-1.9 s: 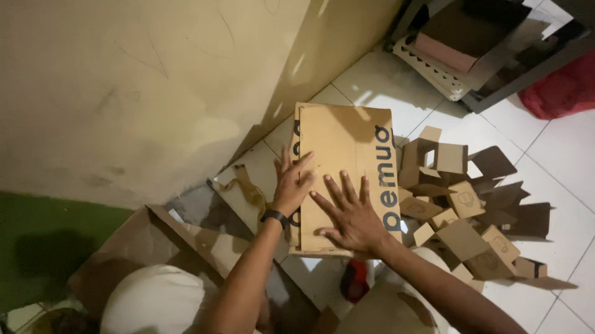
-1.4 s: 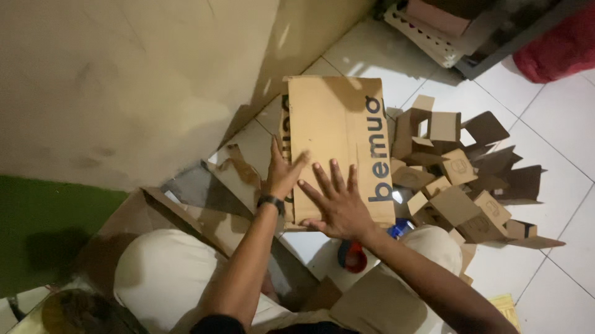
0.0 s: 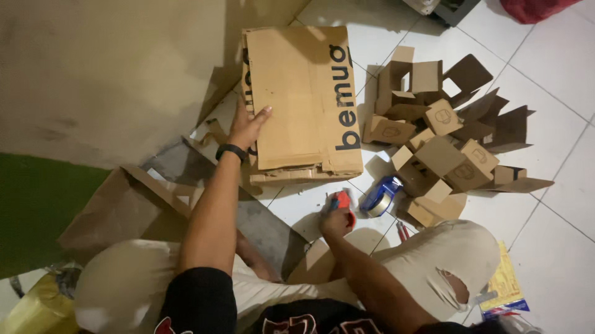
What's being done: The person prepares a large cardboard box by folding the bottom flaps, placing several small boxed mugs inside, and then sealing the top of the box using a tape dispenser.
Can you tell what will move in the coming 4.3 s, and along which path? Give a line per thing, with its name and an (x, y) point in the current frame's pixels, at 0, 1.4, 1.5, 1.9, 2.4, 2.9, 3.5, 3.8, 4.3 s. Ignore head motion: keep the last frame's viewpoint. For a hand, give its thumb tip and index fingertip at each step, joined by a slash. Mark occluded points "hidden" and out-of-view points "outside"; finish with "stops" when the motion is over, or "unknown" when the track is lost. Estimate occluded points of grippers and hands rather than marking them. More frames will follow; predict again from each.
blue and orange tape dispenser: (340, 208) (309, 103) (302, 104) (293, 105) (301, 109) (300, 105) (299, 107) (295, 106) (350, 150)
white paper strip: hidden (263, 86) (253, 89) (243, 100) (196, 184) hidden hidden hidden hidden
left hand: (273, 109)/(249, 92) (237, 95)/(227, 60) (256, 94)/(246, 60) (232, 108)/(241, 88) (210, 185)/(201, 166) (261, 205)/(267, 199) (261, 97)/(266, 100) (260, 93)/(263, 95) (282, 61)/(270, 18)
right hand: (320, 216)/(346, 216) (302, 126)/(313, 104) (295, 127)/(307, 106) (293, 129)/(300, 102) (299, 129)/(309, 107) (298, 128)/(308, 105) (296, 131)/(304, 102) (295, 128)/(301, 100) (342, 173)/(346, 155)

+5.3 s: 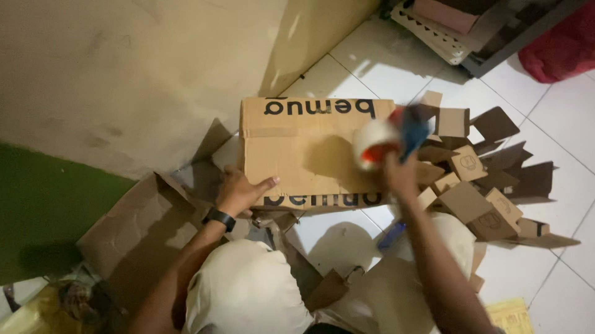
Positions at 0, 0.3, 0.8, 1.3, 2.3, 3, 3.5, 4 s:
large bemug cardboard box: (316, 153) (321, 152) (323, 153) (337, 143) (327, 147) (324, 158) stops
blue and orange tape dispenser: (390, 139) (380, 149) (390, 196) (391, 184) (395, 145) (372, 139) (316, 134) (262, 147)
left hand: (281, 184)/(234, 176) (295, 205)/(305, 151) (316, 217)/(322, 178) (337, 131)/(310, 98) (325, 159)/(309, 116) (365, 127)/(360, 134) (259, 90)/(251, 105) (253, 149)/(256, 152)
right hand: (392, 149)/(395, 137) (381, 174)/(386, 162) (398, 196)/(387, 186) (383, 173)/(380, 175) (390, 154)/(404, 158) (358, 154)/(380, 144) (323, 163)/(338, 141) (266, 156)/(272, 128)

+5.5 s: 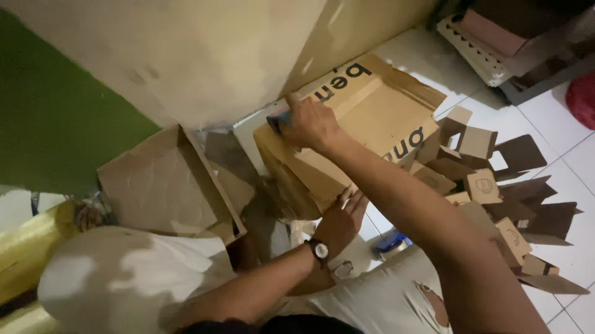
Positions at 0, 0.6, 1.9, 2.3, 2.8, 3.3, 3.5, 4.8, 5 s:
blue and orange tape dispenser: (282, 122) (312, 148) (348, 194) (360, 218) (365, 226) (368, 224) (364, 228) (374, 238) (365, 219)
left hand: (361, 216)/(365, 198) (343, 215)/(322, 205) (316, 199)/(318, 193) (317, 196)/(307, 183) (328, 197)/(321, 196) (332, 214)/(346, 201) (332, 217)/(350, 202) (362, 212)/(350, 166) (351, 206)/(346, 165)
right hand: (290, 127)/(291, 111) (321, 179)/(324, 139) (345, 219)/(361, 187) (361, 246)/(376, 213) (364, 254)/(379, 222) (366, 254)/(381, 223) (363, 257)/(377, 225) (367, 267)/(375, 235) (352, 238)/(360, 216)

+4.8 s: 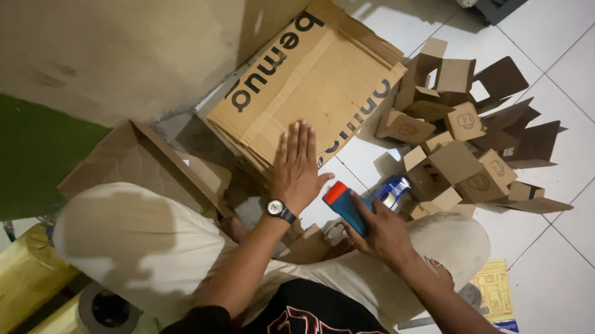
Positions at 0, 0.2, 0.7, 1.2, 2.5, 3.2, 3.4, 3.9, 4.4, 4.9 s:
large bemug cardboard box: (307, 89) (310, 91) (306, 98) (310, 95) (301, 92) (296, 90) (295, 92) (287, 102) stops
blue and orange tape dispenser: (346, 207) (334, 189) (366, 183) (362, 165) (333, 166) (333, 174) (336, 164) (399, 136) (365, 133) (250, 1)
left hand: (334, 180)/(313, 134) (324, 175)/(309, 134) (326, 181)/(349, 165) (377, 111)/(375, 81) (363, 58)/(343, 15) (385, 95)/(377, 59) (358, 81)/(374, 65) (421, 68)/(419, 77) (386, 100)/(397, 92) outside
right hand: (347, 233)/(351, 201) (328, 208)/(334, 184) (370, 177)/(377, 172) (349, 174)/(371, 159) (362, 70)/(408, 61) (326, 180)/(339, 177) (341, 169)/(348, 169) (394, 174)/(403, 154) (372, 168)/(374, 143) (314, 79)/(357, 33)

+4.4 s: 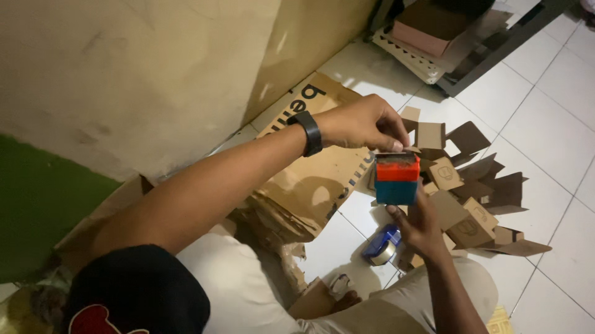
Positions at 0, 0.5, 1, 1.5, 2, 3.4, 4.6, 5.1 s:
large bemug cardboard box: (305, 160) (305, 160) (305, 160) (310, 155) (298, 148) (322, 159) (320, 157) (322, 151)
blue and orange tape dispenser: (397, 179) (316, 85) (299, 48) (296, 43) (312, 63) (408, 126) (426, 145) (422, 153)
left hand: (403, 155)/(409, 148) (333, 59)/(333, 63) (294, 88)/(289, 88) (312, 102)/(312, 103) (304, 84)/(307, 92) (379, 171)/(353, 144) (373, 172)/(356, 139) (375, 172)/(374, 130)
right hand: (387, 213)/(387, 190) (337, 138)/(371, 105) (331, 82)/(355, 68) (320, 79)/(350, 55) (331, 92)/(359, 77) (389, 142)/(402, 133) (407, 167)/(419, 155) (405, 176)/(417, 167)

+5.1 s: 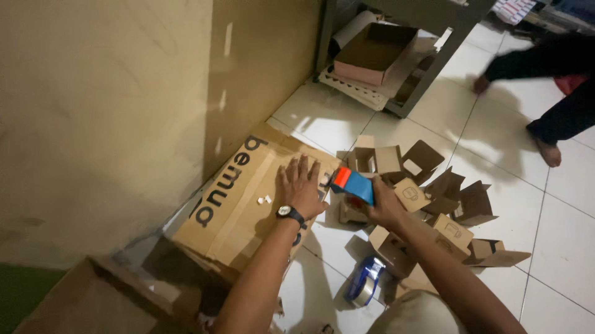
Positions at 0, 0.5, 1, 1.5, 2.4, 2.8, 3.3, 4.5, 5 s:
large bemug cardboard box: (256, 202) (257, 207) (257, 206) (257, 202) (259, 200) (257, 203) (258, 211) (275, 217) (275, 217)
blue and orange tape dispenser: (353, 187) (362, 202) (366, 208) (356, 199) (355, 198) (375, 200) (357, 187) (369, 190) (365, 208)
small white scrap: (264, 199) (264, 199) (264, 199) (264, 199) (264, 199) (264, 199) (264, 199) (309, 224) hidden
left hand: (326, 210)/(318, 168) (329, 211)/(319, 170) (343, 186)/(315, 157) (340, 184)/(313, 155) (342, 182)/(314, 155) (333, 177)/(324, 158) (279, 168)/(272, 155) (306, 232)/(310, 228) (294, 290)/(314, 289)
right hand: (356, 208)/(367, 197) (367, 219)/(373, 200) (365, 223)/(381, 216) (364, 222)/(371, 203) (361, 221)/(366, 197) (374, 217)/(382, 220) (361, 202)/(358, 195) (366, 207)/(374, 205) (367, 230)/(370, 211)

